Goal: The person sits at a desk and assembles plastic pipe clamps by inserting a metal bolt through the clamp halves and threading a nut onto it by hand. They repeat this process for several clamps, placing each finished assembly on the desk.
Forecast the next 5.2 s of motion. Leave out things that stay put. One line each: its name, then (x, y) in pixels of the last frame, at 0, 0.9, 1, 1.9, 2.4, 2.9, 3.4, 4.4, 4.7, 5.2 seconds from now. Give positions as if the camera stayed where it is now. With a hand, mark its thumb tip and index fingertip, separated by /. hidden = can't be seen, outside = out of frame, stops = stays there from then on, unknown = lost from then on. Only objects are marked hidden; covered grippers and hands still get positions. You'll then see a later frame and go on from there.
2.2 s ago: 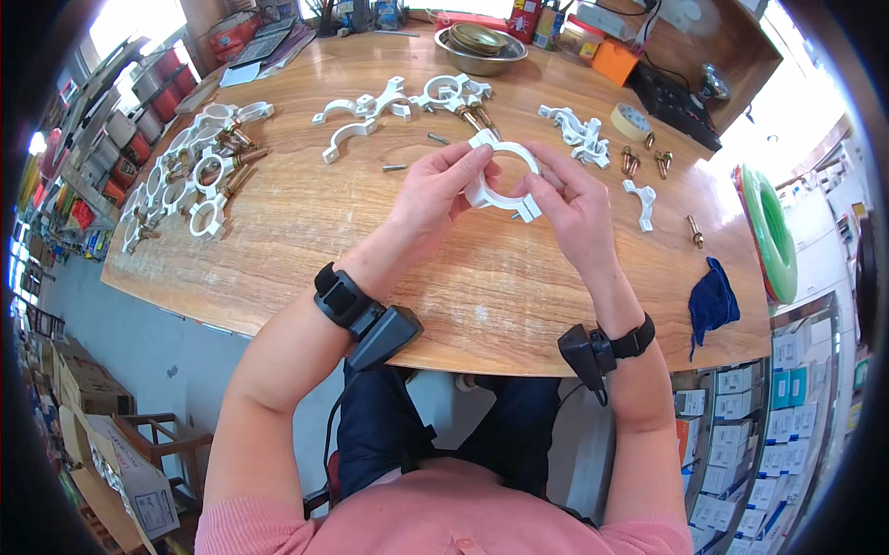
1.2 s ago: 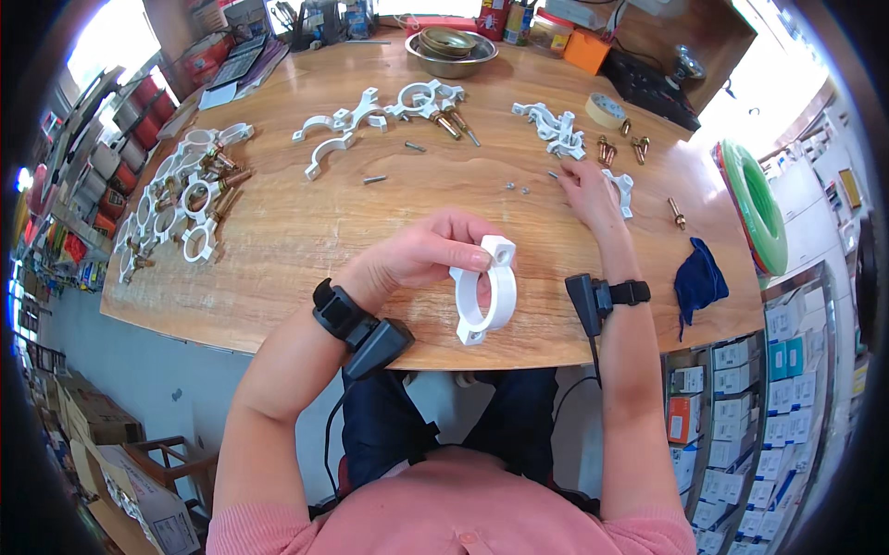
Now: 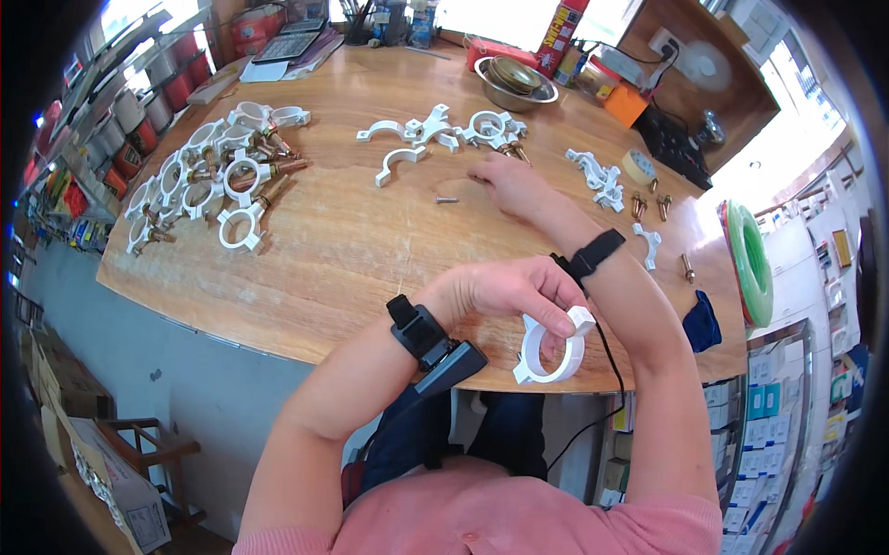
white plastic pipe clamp: (553, 347) (562, 237) (562, 236) (546, 235) (511, 230) (512, 242) (517, 252) stops
small silver bolt: hidden (578, 211) (570, 211) (544, 203) (520, 194) (527, 209) (534, 222) (537, 224) (543, 223) (547, 221)
small silver nut: (574, 232) (574, 232) (574, 232) (574, 232) (574, 232) (567, 212) (548, 225) stops
left hand: (566, 336)/(580, 334) (557, 228)/(562, 207) (558, 229)/(562, 204) (539, 201)/(546, 209) (512, 190)/(521, 200) (521, 203)/(523, 214) (531, 214)/(531, 223) (533, 214)/(531, 224) (540, 215)/(532, 224) (539, 218)/(533, 226)
right hand: (488, 182)/(471, 170) (587, 221)/(591, 205) (581, 220)/(586, 203) (565, 212)/(551, 198) (584, 217)/(584, 212) (570, 223)/(571, 213) (553, 236)/(554, 222) (544, 236)/(552, 221) (550, 232)/(556, 222) (554, 233)/(560, 222)

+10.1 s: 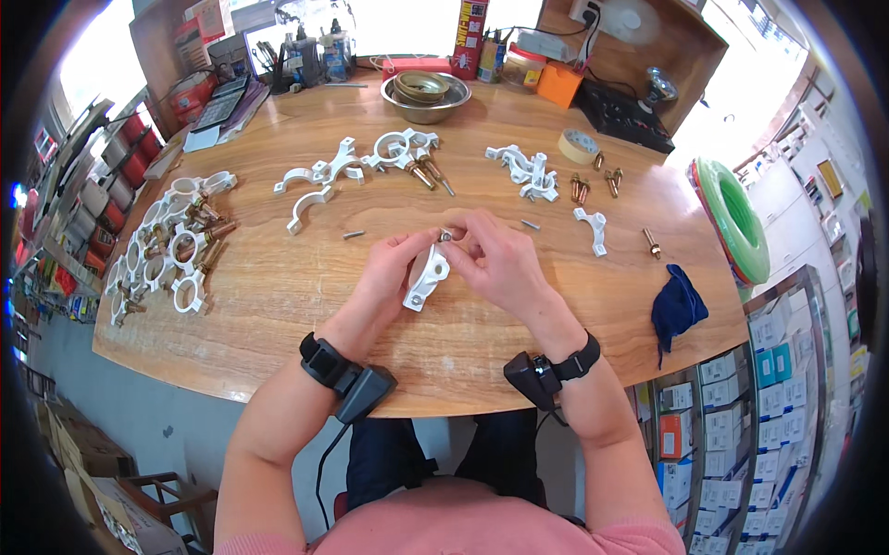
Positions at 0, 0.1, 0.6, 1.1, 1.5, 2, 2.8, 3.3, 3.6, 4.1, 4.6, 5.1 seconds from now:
white plastic pipe clamp: (428, 273) (430, 274) (421, 274) (424, 281) (431, 274) (430, 272) (446, 263) (435, 258) stops
left hand: (434, 230)/(440, 244) (433, 228)/(439, 243) (425, 232)/(434, 239) (428, 235)/(438, 245) (434, 231)/(440, 242) (437, 229)/(441, 242) (443, 230)/(456, 235) stops
right hand: (448, 247)/(459, 236) (445, 249)/(457, 238) (445, 246)/(447, 232) (444, 254)/(449, 243) (453, 247)/(458, 238) (454, 243)/(459, 234) (460, 235)/(467, 223) (466, 235)/(458, 221) (464, 234)/(459, 222) (468, 239)/(465, 225) (467, 238)/(462, 229) (478, 234)/(464, 223)

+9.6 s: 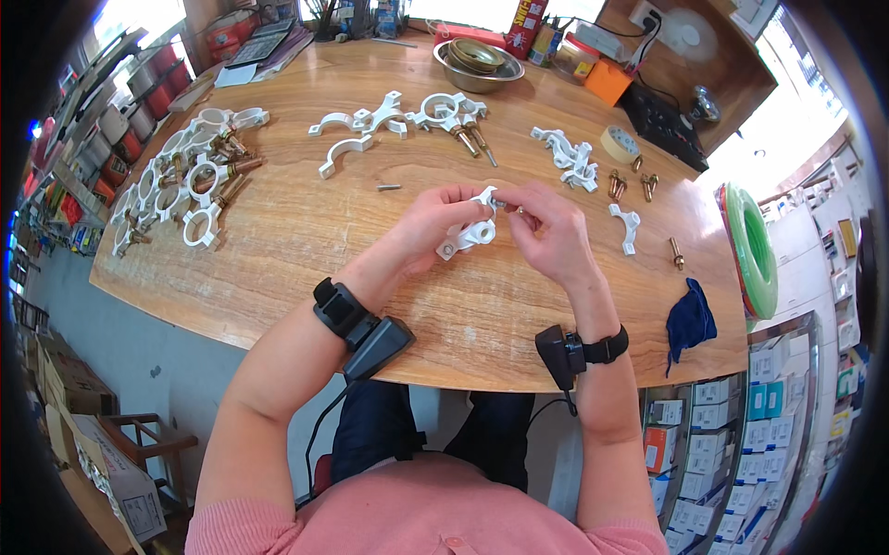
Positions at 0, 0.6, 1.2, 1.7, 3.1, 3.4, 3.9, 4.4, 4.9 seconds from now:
small silver bolt: (495, 201) (493, 199) (495, 199) (494, 202) hidden hidden (477, 180) (477, 177) (492, 192)
left hand: (490, 204)/(495, 201) (486, 205)/(492, 199) (488, 208)/(494, 203) (487, 208)/(493, 203) (500, 225)/(484, 189) (494, 226)/(483, 190) (470, 188)/(481, 193) (463, 176)/(476, 192) (474, 182)/(499, 208)
right hand: (515, 216)/(504, 199) (518, 211)/(505, 195) (517, 214)/(507, 196) (511, 213)/(504, 197) (505, 204)/(509, 209) (503, 203)/(505, 208) (637, 158)/(616, 162) (656, 211)/(656, 209) (566, 224)/(568, 217)

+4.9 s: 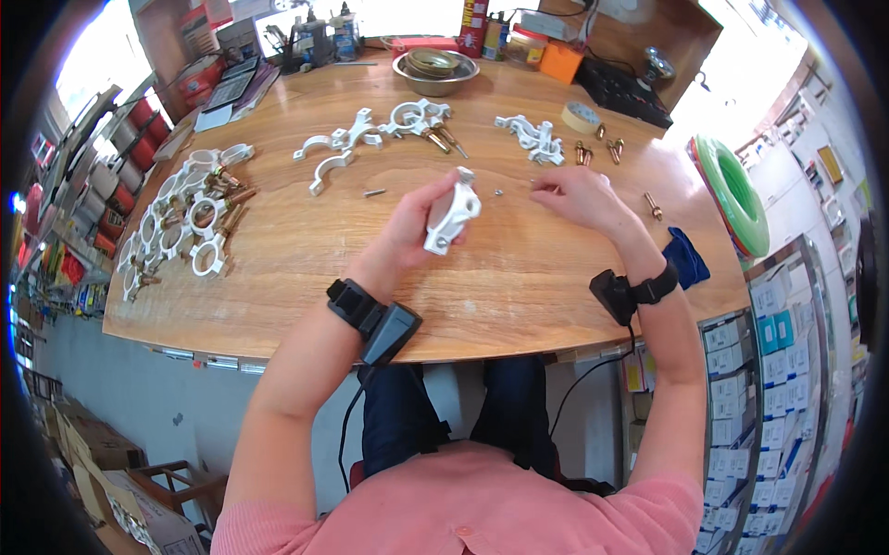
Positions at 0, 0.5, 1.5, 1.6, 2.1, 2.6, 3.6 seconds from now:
white plastic pipe clamp: (451, 212) (468, 227) (458, 217) stops
small silver bolt: (465, 178) (490, 190) (476, 176) stops
small silver nut: (465, 179) (490, 191) (476, 178) stops
left hand: (448, 172)/(474, 191) (471, 181)/(500, 201) (455, 169)/(486, 193) (455, 167)/(486, 190) (456, 169)/(487, 190) stops
right hand: (540, 196)/(541, 190) (473, 210)/(471, 200) (430, 207)/(424, 199) (426, 206)/(420, 199) (427, 205)/(422, 198) (443, 197)/(437, 190) unknown

